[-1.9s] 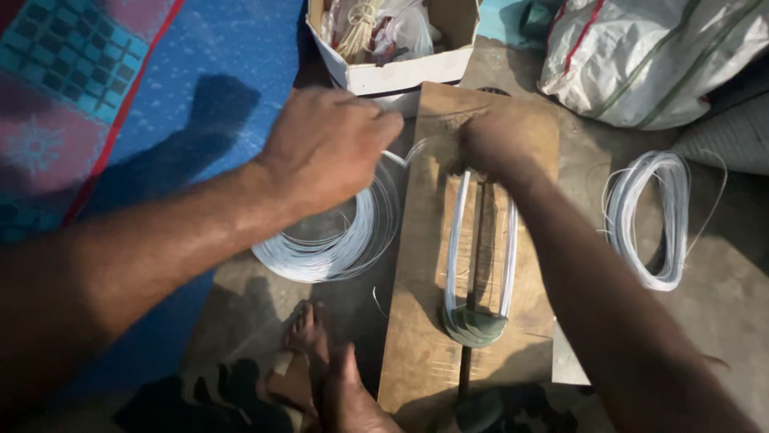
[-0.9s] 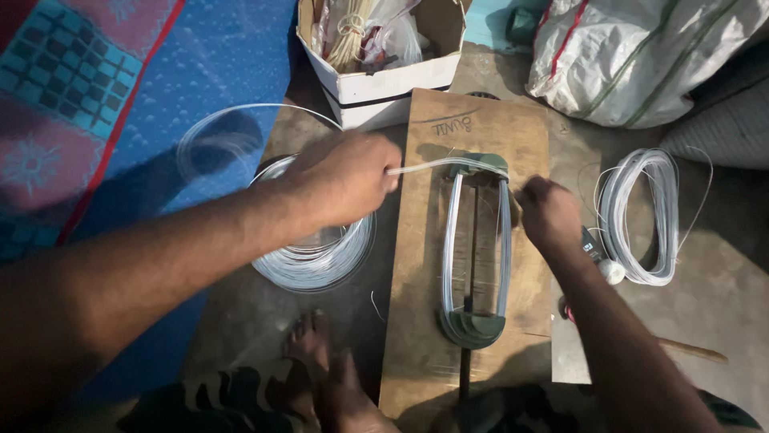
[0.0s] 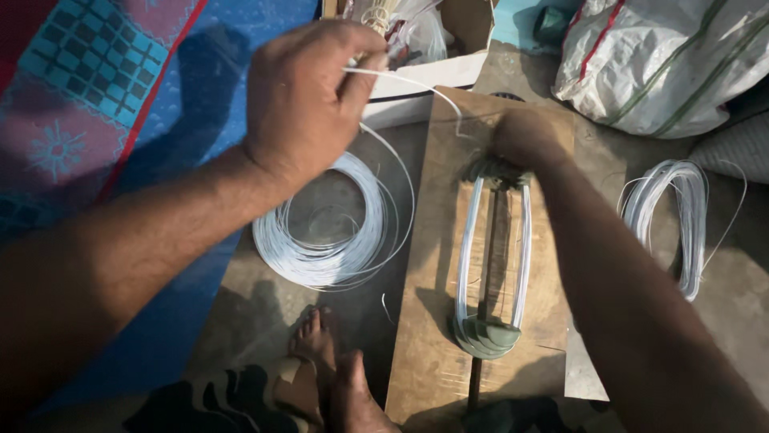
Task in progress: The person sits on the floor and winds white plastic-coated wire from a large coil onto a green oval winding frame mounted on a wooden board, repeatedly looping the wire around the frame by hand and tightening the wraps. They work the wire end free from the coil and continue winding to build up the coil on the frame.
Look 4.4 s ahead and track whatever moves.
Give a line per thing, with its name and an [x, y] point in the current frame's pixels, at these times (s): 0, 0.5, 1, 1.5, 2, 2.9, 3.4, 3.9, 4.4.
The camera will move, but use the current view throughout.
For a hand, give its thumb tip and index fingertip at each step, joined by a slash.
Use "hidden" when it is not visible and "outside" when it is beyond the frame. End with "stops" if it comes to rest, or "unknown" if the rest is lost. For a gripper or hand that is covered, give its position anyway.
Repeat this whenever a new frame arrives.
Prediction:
white plastic-coated wire strand: [427, 88] [376, 256] [493, 142] [425, 166] [465, 206] [418, 152] [448, 192] [470, 148] [420, 164]
left hand: [378, 59]/[373, 51] [378, 72]/[388, 88] [415, 192]/[406, 192] [400, 136]/[414, 121] [426, 118]/[431, 148] [385, 127]/[388, 118] [409, 84]/[411, 117] [413, 169]/[408, 173] [381, 163]/[385, 156]
right hand: [485, 144]/[498, 141] [460, 383]/[451, 365] [570, 199]/[577, 205] [454, 224]/[454, 207] [530, 327]/[528, 340] [448, 187]/[456, 178] [521, 350]/[522, 354] [535, 165]/[538, 172] [454, 174]/[459, 168]

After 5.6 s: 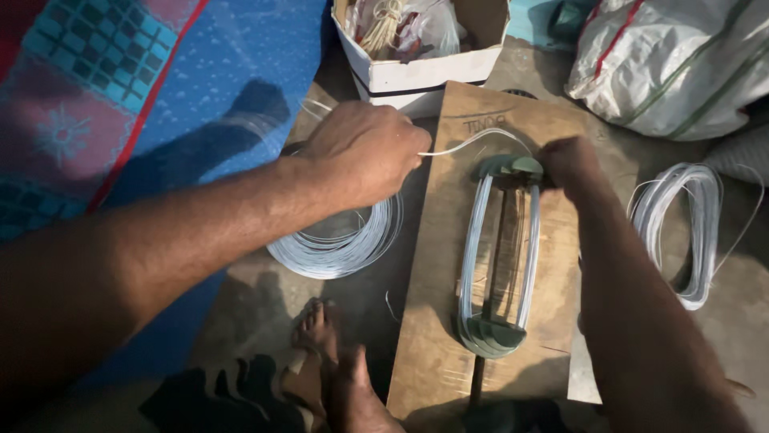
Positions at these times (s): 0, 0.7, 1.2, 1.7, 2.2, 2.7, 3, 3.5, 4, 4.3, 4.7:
white plastic-coated wire strand: [471, 140] [407, 238] [480, 171] [447, 130] [381, 235] [491, 154] [469, 137] [413, 226] [492, 187] [486, 175] [458, 122]
left hand: [409, 159]/[402, 158] [413, 89]/[409, 103] [435, 205]/[417, 209] [388, 125]/[397, 113] [409, 64]/[406, 55] [436, 196]/[414, 200] [395, 170]/[405, 167] [419, 153]/[420, 146] [461, 178]/[431, 202] [440, 213]/[432, 217] [393, 174]/[397, 176]
right hand: [528, 154]/[528, 159] [473, 389]/[470, 366] [564, 262]/[564, 269] [498, 148]/[507, 147] [460, 401]/[455, 374] [569, 235]/[577, 244] [530, 157]/[528, 167] [455, 314]/[442, 295] [543, 307]/[544, 318] [566, 181]/[575, 184] [508, 147]/[516, 153]

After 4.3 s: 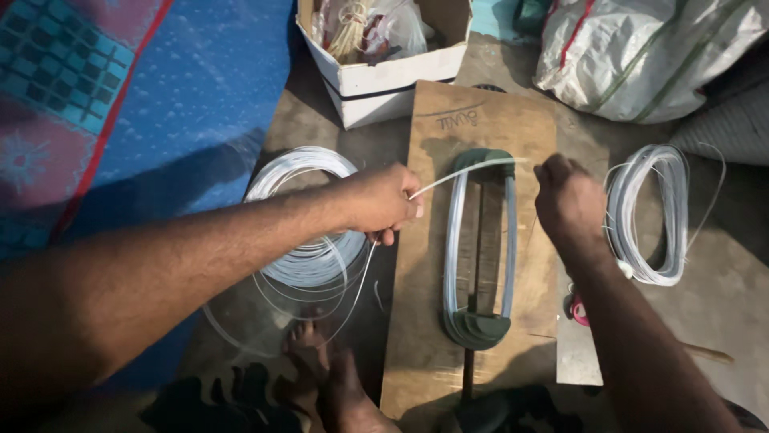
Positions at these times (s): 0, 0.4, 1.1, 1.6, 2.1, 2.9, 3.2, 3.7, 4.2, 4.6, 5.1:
white plastic-coated wire strand: [463, 171] [432, 121] [412, 220] [470, 145] [392, 163] [466, 170] [450, 133] [381, 202] [466, 162] [466, 135] [396, 203]
left hand: [420, 211]/[413, 216] [370, 176]/[374, 178] [400, 97]/[393, 109] [410, 191]/[400, 195] [351, 140]/[357, 132] [410, 186]/[388, 189] [381, 168]/[391, 159] [373, 111]/[368, 100] [408, 146]/[393, 184] [417, 163]/[405, 168] [371, 125]/[370, 121]
right hand: [540, 171]/[549, 173] [483, 141]/[492, 147] [499, 382]/[498, 369] [549, 172]/[559, 176] [426, 198]/[432, 191] [546, 224]/[555, 228] [506, 147]/[505, 157] [456, 337]/[456, 335] [529, 300]/[531, 314] [527, 153]/[528, 162] [446, 279]/[433, 268]

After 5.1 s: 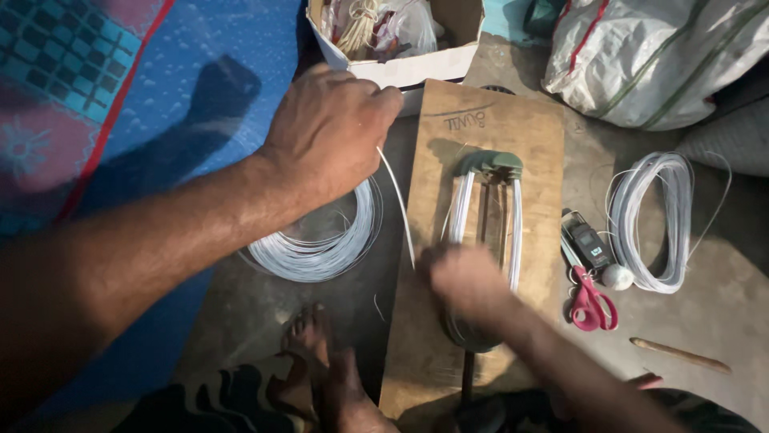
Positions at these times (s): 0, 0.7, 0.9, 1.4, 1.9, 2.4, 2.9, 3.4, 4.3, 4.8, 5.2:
white plastic-coated wire strand: [400, 202] [477, 186] [472, 184] [475, 169] [444, 108] [410, 252] [489, 174] [437, 150] [409, 352] [441, 208] [507, 170]
left hand: [379, 122]/[378, 118] [423, 172]/[399, 198] [427, 199]/[411, 205] [394, 229]/[393, 226] [378, 151]/[378, 150] [406, 140]/[410, 135] [435, 183]/[402, 201] [382, 214]/[385, 220] [321, 376]/[328, 371] [429, 132]/[427, 120] [427, 175]/[431, 161]
right hand: [447, 281]/[435, 268] [541, 275]/[545, 284] [542, 198]/[551, 202] [571, 158]/[582, 168] [500, 142]/[505, 150] [439, 371]/[424, 340] [544, 281]/[546, 292] [503, 144]/[505, 154] [481, 368]/[482, 352] [512, 308]/[516, 313] [571, 204]/[576, 210]

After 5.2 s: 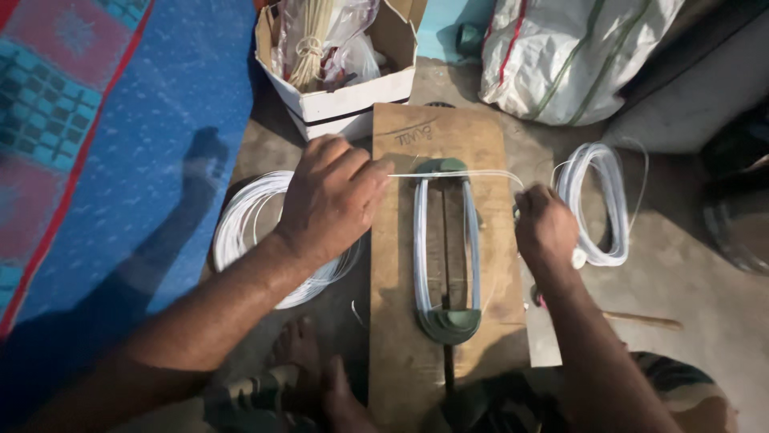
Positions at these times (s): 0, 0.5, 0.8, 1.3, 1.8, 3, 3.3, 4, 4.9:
white plastic-coated wire strand: [457, 173] [385, 147] [373, 274] [405, 236] [390, 227] [439, 234] [424, 197] [332, 288] [420, 188]
left hand: [383, 185]/[384, 172] [358, 179]/[356, 166] [367, 220]/[362, 212] [326, 251]/[337, 241] [261, 147]/[294, 128] [374, 262]/[363, 254] [355, 233]/[361, 226] [328, 176]/[319, 165] [353, 199]/[366, 181]
right hand: [520, 197]/[526, 202] [415, 157]/[422, 152] [412, 332]/[403, 309] [508, 310]/[512, 321] [495, 163]/[502, 165] [513, 254]/[520, 262] [485, 168]/[494, 173] [432, 354]/[406, 322] [475, 164]/[483, 171]

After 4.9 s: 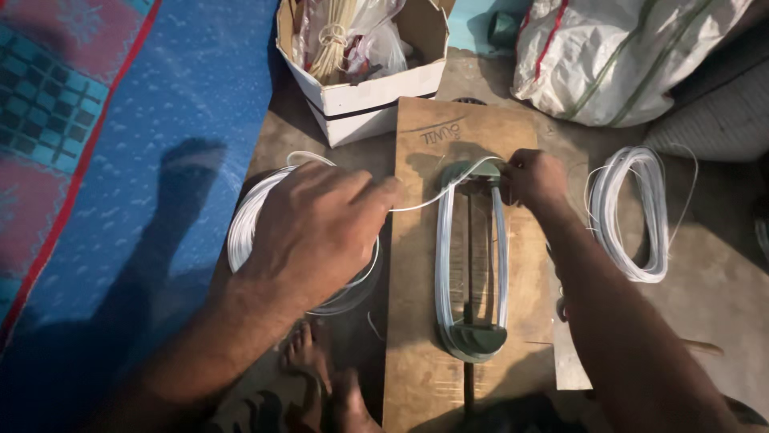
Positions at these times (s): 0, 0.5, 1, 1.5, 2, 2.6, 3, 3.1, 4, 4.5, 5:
white plastic-coated wire strand: [445, 191] [375, 220] [456, 263] [450, 202] [392, 195] [409, 298] [414, 232] [412, 235] [412, 203] [367, 280] [419, 232]
left hand: [375, 207]/[390, 188] [364, 190]/[362, 166] [403, 282]/[378, 280] [361, 226]/[374, 222] [346, 185]/[339, 171] [364, 227]/[329, 167] [347, 235]/[344, 237] [334, 212]/[334, 223] [322, 175]/[340, 167] [352, 214]/[362, 209] [337, 227]/[344, 193]
right hand: [503, 166]/[511, 173] [432, 223]/[436, 226] [525, 333]/[525, 347] [524, 190]/[533, 196] [451, 156]/[458, 156] [485, 385]/[478, 363] [517, 327]/[524, 343] [517, 312]/[524, 324] [486, 158]/[486, 160] [436, 362]/[417, 334] [514, 320]/[517, 334]

